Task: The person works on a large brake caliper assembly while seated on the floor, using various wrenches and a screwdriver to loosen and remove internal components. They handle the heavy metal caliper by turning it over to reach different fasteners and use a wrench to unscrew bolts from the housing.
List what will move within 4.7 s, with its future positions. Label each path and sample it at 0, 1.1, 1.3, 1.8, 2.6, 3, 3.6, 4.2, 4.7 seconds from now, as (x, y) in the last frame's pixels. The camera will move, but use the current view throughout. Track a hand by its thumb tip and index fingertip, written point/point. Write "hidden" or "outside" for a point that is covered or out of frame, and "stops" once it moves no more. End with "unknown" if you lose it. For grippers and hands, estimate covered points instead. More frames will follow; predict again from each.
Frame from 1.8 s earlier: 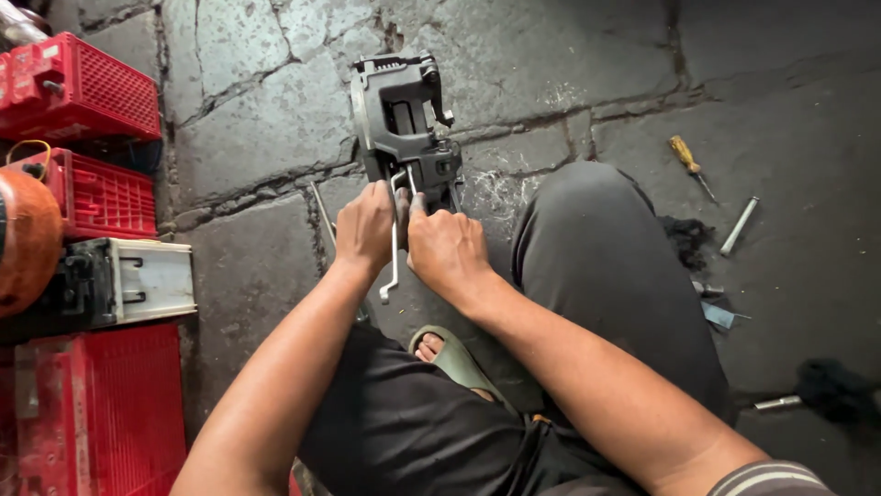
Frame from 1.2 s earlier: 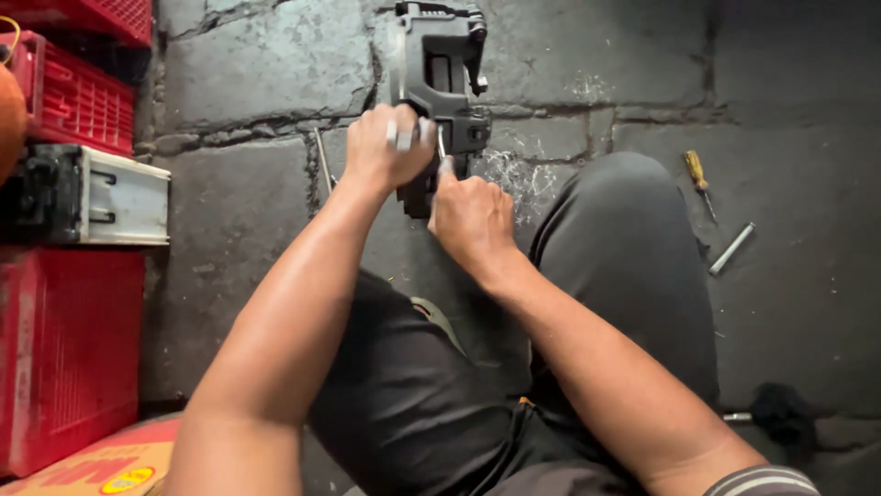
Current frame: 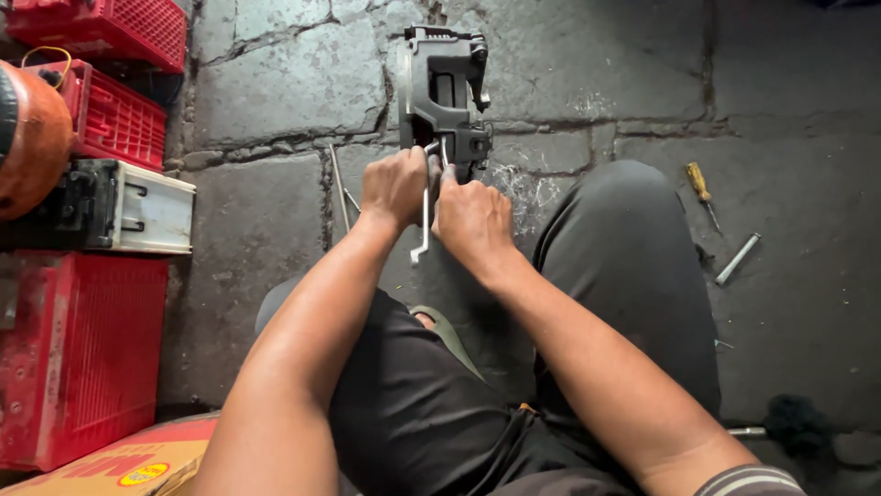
long offset ring wrench: (425, 204) (417, 179) (418, 176) (416, 183) (414, 185) (410, 193) (363, 75) (410, 162) (400, 69)
left hand: (431, 162)/(416, 168) (434, 151)/(407, 162) (439, 149)/(410, 162) (434, 156)/(411, 166) (424, 163)/(411, 168) (422, 173)/(411, 169) (389, 79)/(385, 101) (425, 132)/(414, 152) (415, 78)/(406, 82)
right hand: (448, 194)/(451, 175) (446, 195)/(449, 162) (446, 193)/(449, 174) (449, 196)/(452, 162) stops

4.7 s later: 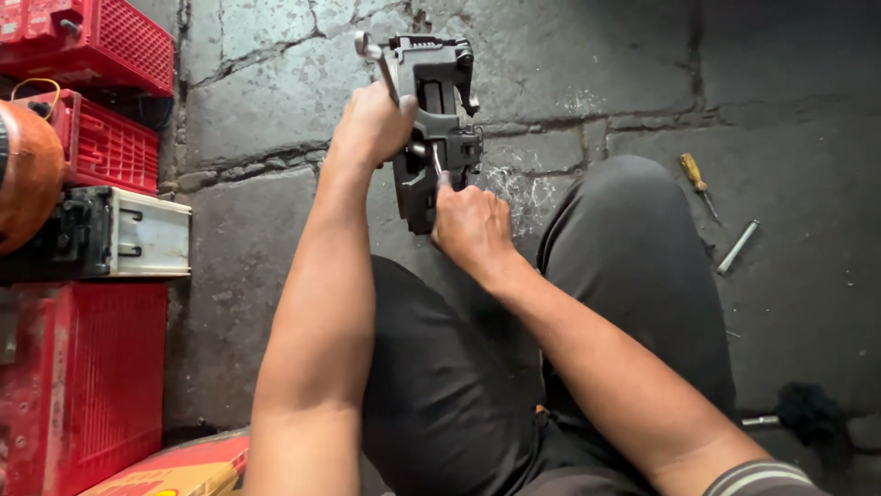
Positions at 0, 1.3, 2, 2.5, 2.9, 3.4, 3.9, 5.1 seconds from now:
long offset ring wrench: (391, 90) (401, 95) (405, 188) (407, 185) (387, 90) (399, 170) (408, 181) (401, 221)
left hand: (406, 97)/(398, 102) (414, 109)/(397, 116) (416, 163)/(407, 179) (418, 159)/(411, 172) (408, 102)/(392, 106) (416, 152)/(409, 173) (417, 163)/(408, 179) (414, 209)/(407, 182)
right hand: (451, 206)/(447, 174) (451, 210)/(452, 204) (447, 212)/(445, 180) (448, 211)/(446, 178) (445, 210)/(446, 200) (442, 206)/(444, 200) (442, 214)/(443, 202) (436, 213)/(439, 182)

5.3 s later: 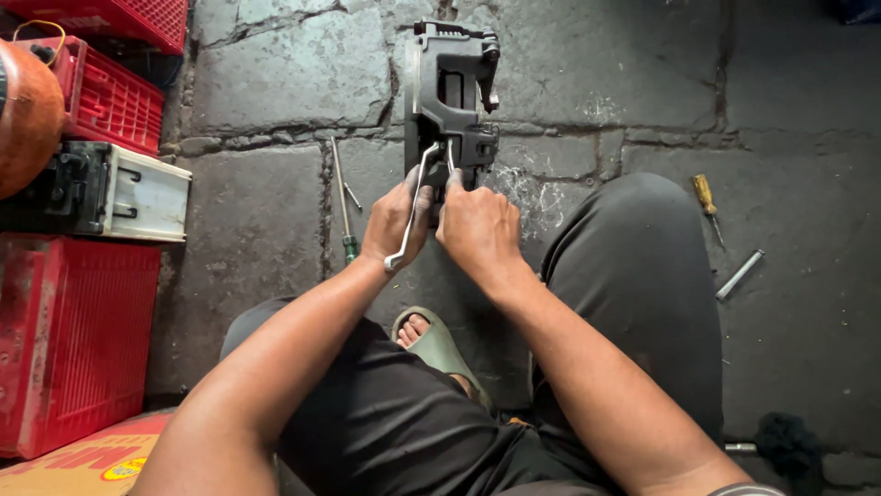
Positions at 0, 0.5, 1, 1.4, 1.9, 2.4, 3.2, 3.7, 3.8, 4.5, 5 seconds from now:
long offset ring wrench: (414, 204) (419, 210) (424, 212) (428, 85) (394, 129) (414, 193) (431, 72) (424, 84) (421, 83) (394, 137) (400, 168)
open-end wrench: (453, 175) (456, 170) (451, 179) (456, 182) (459, 174) (459, 172) (467, 173) (458, 247) hidden hidden hidden
left hand: (426, 189)/(423, 165) (433, 202)/(423, 162) (434, 208)/(422, 171) (436, 96)/(421, 103) (417, 131)/(410, 147) (432, 176)/(433, 163) (448, 85)/(430, 90) (435, 83)/(430, 94) (431, 84)/(430, 93) (418, 111)/(409, 146) (435, 151)/(429, 162)
right hand: (452, 203)/(458, 172) (454, 202)/(460, 170) (451, 206)/(459, 175) (459, 202)/(462, 199) (459, 201)/(461, 170) (455, 202)/(460, 169) (464, 199)/(465, 186) (468, 285)/(473, 275) (469, 290)/(472, 281) (464, 295)/(460, 286) (450, 270)/(456, 266)

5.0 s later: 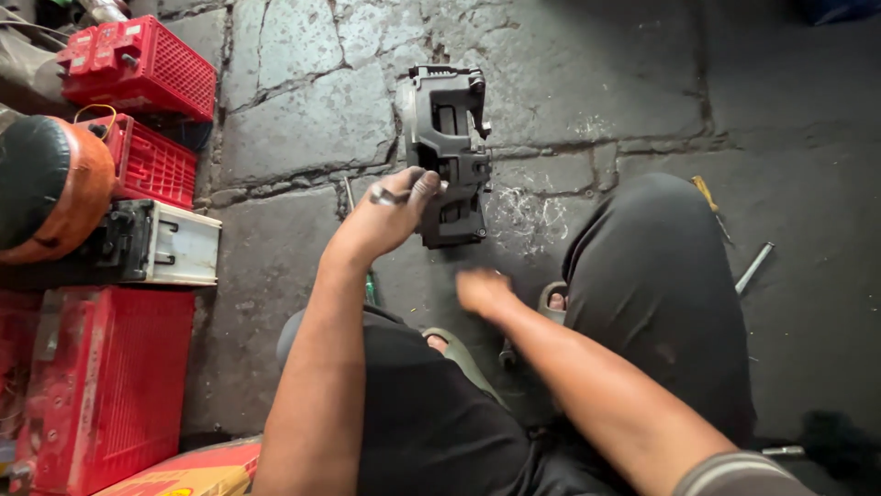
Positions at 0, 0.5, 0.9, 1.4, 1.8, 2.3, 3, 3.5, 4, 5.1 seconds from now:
long offset ring wrench: (406, 194) (448, 240) (439, 219) (431, 227) (438, 223) (429, 231) (425, 230) (439, 188) (434, 113) (423, 230)
left hand: (435, 176)/(431, 187) (436, 248)/(442, 215) (446, 160)/(439, 154) (441, 165)/(442, 158) (443, 168)/(435, 166) (448, 166)/(436, 163) (436, 168)/(430, 163) (421, 172)/(433, 172) (440, 172)/(435, 160) (435, 171)/(431, 163)
right hand: (465, 291)/(471, 288) (442, 220)/(439, 233) (432, 222)/(438, 218) (422, 228)/(426, 240) (426, 217)/(426, 233) (413, 243)/(416, 250) (408, 242)/(408, 245) (443, 202)/(427, 182) (416, 88)/(436, 110) (432, 262)/(431, 249)

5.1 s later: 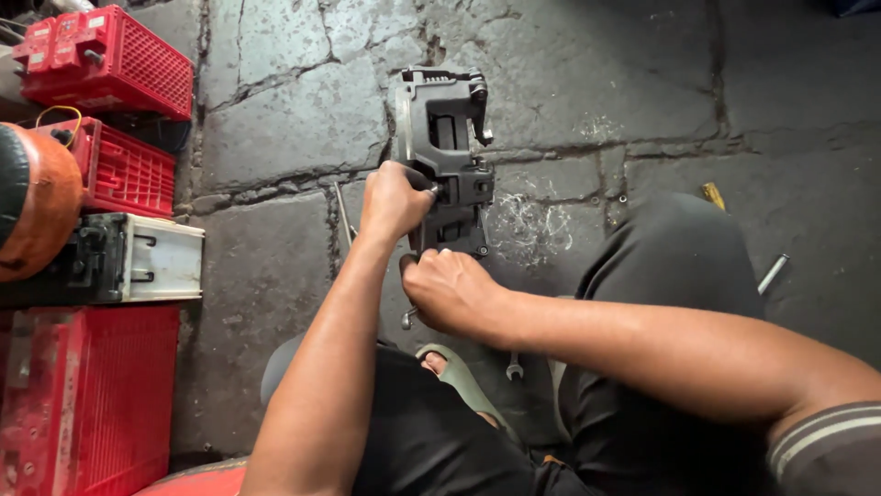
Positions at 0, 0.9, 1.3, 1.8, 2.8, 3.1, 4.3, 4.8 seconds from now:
long offset ring wrench: (418, 258) (421, 203) (488, 83) (523, 54) (490, 204) (507, 197) stops
left hand: (430, 189)/(426, 180) (436, 170)/(436, 176) (435, 184)/(429, 191) (432, 184)/(423, 197) (441, 187)/(432, 189) stops
right hand: (429, 292)/(428, 278) (423, 202)/(430, 197) (512, 18)/(514, 51) outside/(542, 37) (485, 143)/(485, 167) (501, 137)/(504, 162) stops

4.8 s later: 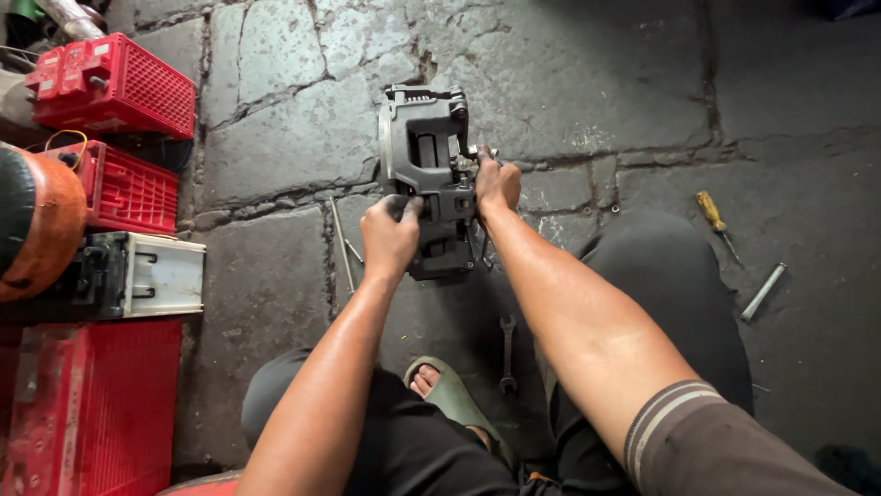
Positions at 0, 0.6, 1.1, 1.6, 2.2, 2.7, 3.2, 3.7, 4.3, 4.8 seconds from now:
long offset ring wrench: (489, 207) (490, 208) (491, 206) (491, 207) (509, 219) (511, 215) (478, 202) (493, 202) (529, 194) (541, 208)
left hand: (417, 198)/(408, 203) (414, 198)/(409, 204) (415, 197)/(405, 206) (411, 196)/(404, 214) (413, 210)/(409, 219) (413, 195)/(405, 194) (416, 190)/(411, 190) (419, 189)/(414, 193) (427, 196)/(424, 200) (427, 190)/(424, 195)
right hand: (483, 147)/(486, 173) (485, 148)/(489, 173) (484, 147)/(486, 173) (483, 150)/(488, 175) (516, 160)/(517, 186) (508, 153)/(510, 179) (468, 153)/(462, 181) (480, 148)/(484, 174) (524, 122)/(511, 152) (541, 132)/(523, 162)

